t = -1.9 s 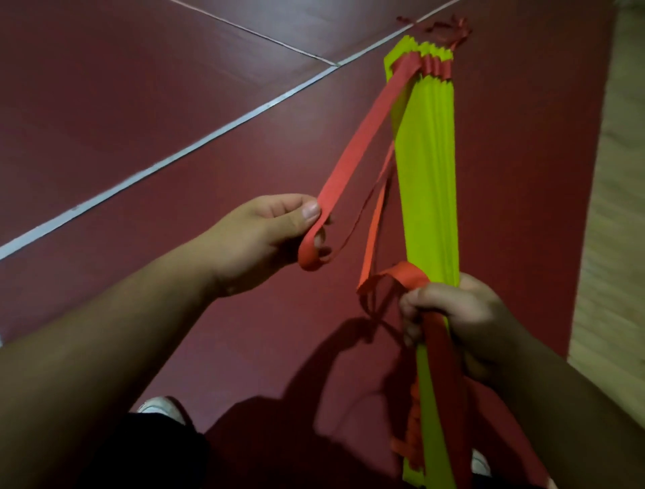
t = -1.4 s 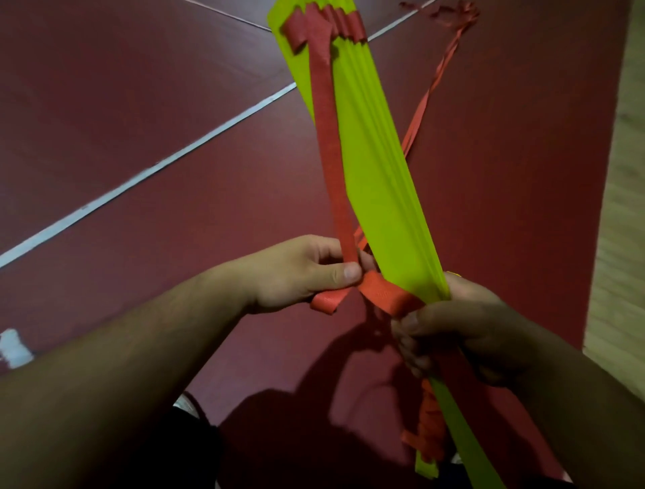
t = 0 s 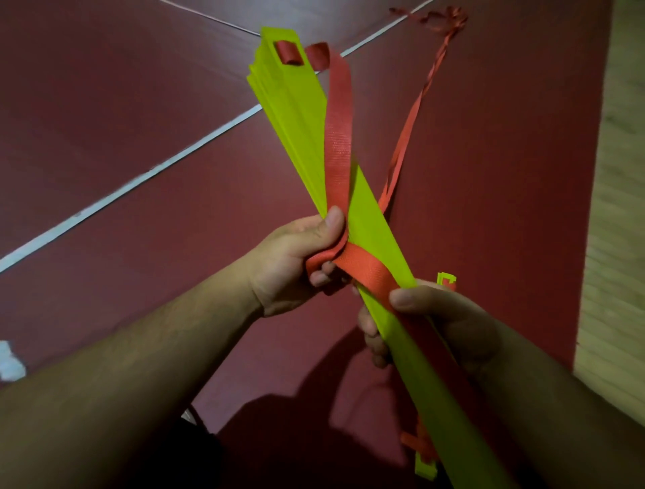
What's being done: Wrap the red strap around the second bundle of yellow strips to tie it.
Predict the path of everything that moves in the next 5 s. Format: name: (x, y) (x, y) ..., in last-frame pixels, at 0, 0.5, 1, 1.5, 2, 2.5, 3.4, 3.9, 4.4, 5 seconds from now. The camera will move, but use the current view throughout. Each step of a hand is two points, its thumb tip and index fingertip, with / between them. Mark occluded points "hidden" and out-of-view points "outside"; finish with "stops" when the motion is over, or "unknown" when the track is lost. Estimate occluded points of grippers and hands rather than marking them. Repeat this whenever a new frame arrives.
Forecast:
bundle of yellow strips: (377, 257) (375, 257) (329, 238) (364, 240) (384, 226) (371, 234) (341, 231) (332, 223) (337, 220) (334, 232)
long red strap: (345, 247) (341, 228) (319, 210) (330, 207) (344, 198) (356, 215) (318, 198) (310, 197) (317, 198) (315, 193)
left hand: (352, 213)/(339, 255) (331, 200)/(364, 216) (314, 168)/(314, 211) (318, 187)/(313, 216) (307, 185)/(317, 231) (340, 219)/(379, 221) (308, 199)/(317, 213) (327, 189)/(316, 214) (317, 218)/(311, 234) (308, 203)/(345, 210)
right hand: (390, 313)/(364, 316) (403, 253)/(352, 301) (377, 264)/(364, 275) (361, 312)/(375, 308) (377, 304)/(382, 296) (390, 319)/(361, 333) (363, 337)/(379, 322) (354, 326)/(388, 258) (371, 307)/(402, 308) (382, 369)/(353, 347)

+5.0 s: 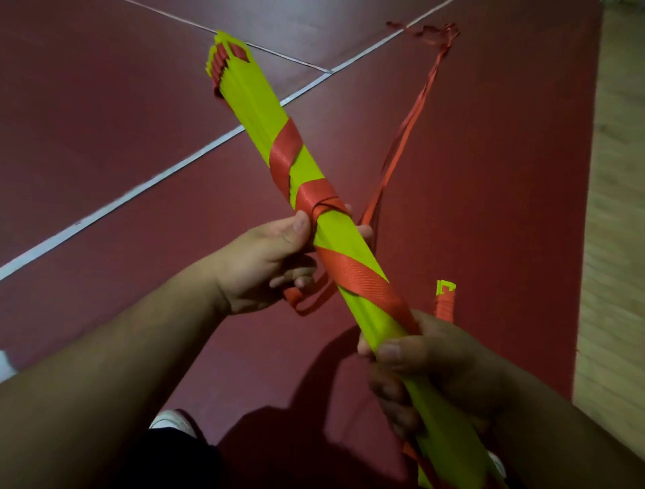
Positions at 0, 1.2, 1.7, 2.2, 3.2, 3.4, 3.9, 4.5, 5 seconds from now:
bundle of yellow strips: (341, 242) (329, 246) (345, 234) (359, 228) (330, 216) (344, 211) (377, 215) (374, 213) (336, 211)
long red strap: (321, 204) (308, 201) (331, 205) (348, 209) (324, 194) (340, 193) (364, 202) (364, 203) (335, 207)
left hand: (315, 214)/(349, 220) (304, 193)/(317, 217) (342, 214)/(338, 232) (326, 227)/(331, 257) (330, 193)/(325, 224) (349, 193)/(341, 226) (332, 222)/(322, 258) (354, 238)/(344, 226) (340, 220)/(340, 232)
right hand: (391, 378)/(360, 355) (353, 371)/(361, 343) (348, 320)/(389, 286) (380, 318)/(409, 311) (352, 321)/(362, 280) (348, 309)/(377, 274) (377, 314)/(390, 304) (393, 352)/(357, 315) (359, 314)/(372, 282)

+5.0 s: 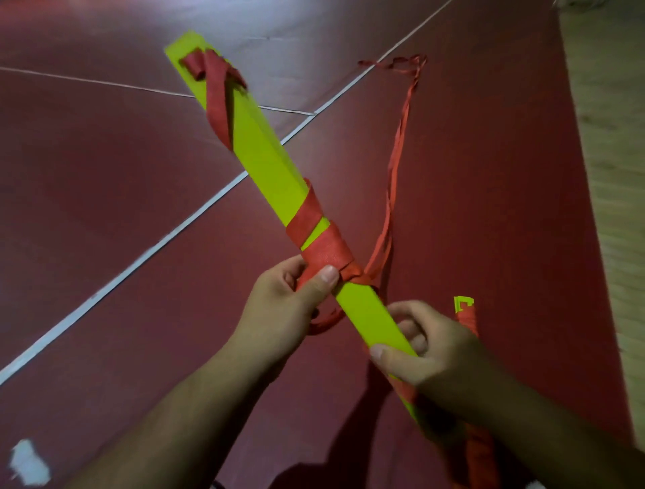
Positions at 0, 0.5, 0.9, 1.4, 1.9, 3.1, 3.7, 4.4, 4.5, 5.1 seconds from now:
bundle of yellow strips: (331, 257) (348, 259) (335, 258) (309, 255) (347, 261) (324, 258) (327, 251) (320, 255) (320, 256) (336, 265)
long red strap: (329, 254) (342, 255) (333, 255) (303, 244) (337, 241) (315, 241) (320, 241) (312, 243) (308, 241) (322, 243)
left hand: (335, 267)/(338, 277) (354, 282)/(349, 286) (322, 274)/(330, 286) (321, 246)/(332, 275) (335, 278)/(341, 268) (319, 274)/(330, 268) (344, 260)/(339, 275) (333, 262)/(330, 291) (330, 247)/(327, 279) (325, 282)/(329, 294)
right hand: (369, 359)/(380, 319) (379, 367)/(392, 333) (377, 408)/(366, 369) (343, 371)/(370, 309) (378, 380)/(390, 362) (394, 404)/(389, 379) (371, 343)/(395, 315) (383, 379)/(368, 335) (355, 379)/(374, 303) (402, 425)/(361, 399)

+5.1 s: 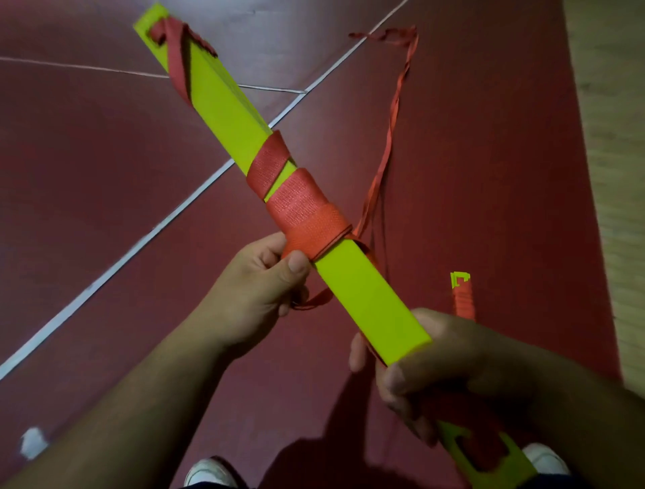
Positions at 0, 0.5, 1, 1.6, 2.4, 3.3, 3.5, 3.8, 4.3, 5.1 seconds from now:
bundle of yellow strips: (322, 237) (321, 220) (317, 221) (315, 216) (280, 207) (287, 226) (283, 229) (303, 211) (295, 231) (286, 216)
long red strap: (306, 214) (314, 213) (310, 211) (312, 210) (281, 208) (272, 209) (275, 221) (296, 203) (282, 210) (279, 211)
left hand: (309, 254)/(317, 268) (337, 242)/(333, 259) (314, 246)/(329, 234) (338, 238)/(336, 247) (310, 226)/(301, 247) (292, 236)/(299, 269) (314, 233)/(301, 262) (308, 251)/(294, 259) (291, 244)/(312, 257) (296, 249)/(315, 238)
right hand: (392, 394)/(351, 371) (370, 319)/(401, 292) (383, 369)/(367, 343) (362, 335)/(385, 319) (336, 362)/(358, 300) (372, 380)/(361, 368) (345, 348)/(362, 296) (358, 339)/(380, 337) (374, 380)/(347, 374) (381, 373)/(368, 338)

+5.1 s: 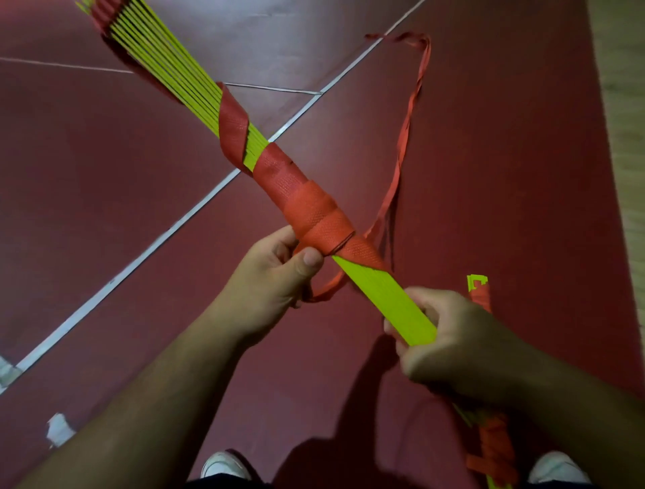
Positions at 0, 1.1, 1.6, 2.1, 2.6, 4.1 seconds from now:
bundle of yellow strips: (314, 214) (315, 215) (315, 204) (329, 226) (316, 221) (323, 219)
left hand: (329, 244)/(344, 236) (311, 226)/(343, 232) (342, 233)/(332, 241) (333, 259)/(337, 260) (360, 258)/(343, 250) (334, 264)/(366, 251)
right hand: (408, 369)/(393, 335) (417, 385)/(404, 374) (375, 327)/(395, 307) (412, 381)/(373, 361) (386, 326)/(400, 307) (400, 388)/(365, 348)

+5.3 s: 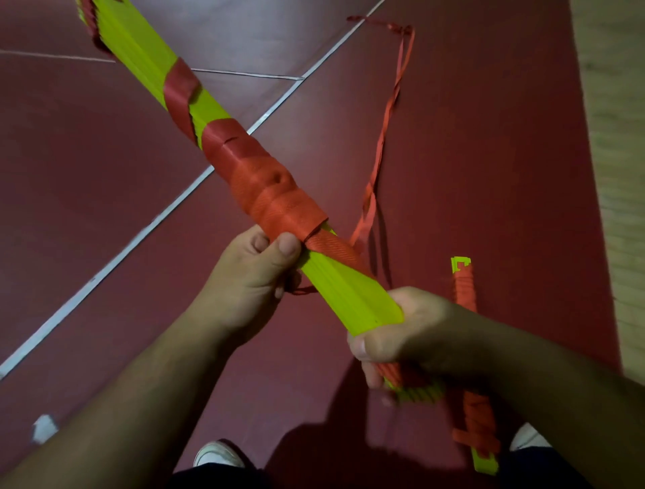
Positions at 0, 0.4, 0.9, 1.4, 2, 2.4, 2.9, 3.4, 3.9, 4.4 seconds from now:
bundle of yellow strips: (272, 197) (267, 191) (268, 172) (279, 183) (288, 179) (265, 182) (263, 186) (263, 192) (282, 174) (278, 182)
long red strap: (270, 192) (271, 193) (271, 175) (282, 186) (288, 176) (271, 190) (266, 188) (268, 196) (289, 182) (286, 192)
left hand: (300, 232)/(308, 254) (314, 225)/(313, 239) (294, 227)/(300, 221) (316, 217)/(310, 249) (307, 228)/(325, 229) (335, 229)/(312, 233) (289, 242)/(323, 222) (327, 226)/(315, 245) (315, 242)/(305, 235) (330, 236)/(321, 246)
right hand: (347, 354)/(358, 360) (367, 309)/(381, 295) (355, 331)/(368, 319) (334, 328)/(354, 272) (348, 328)/(359, 310) (330, 349)/(352, 314) (348, 369)/(344, 342) (345, 321)/(362, 259) (368, 325)/(372, 313) (339, 330)/(353, 293)

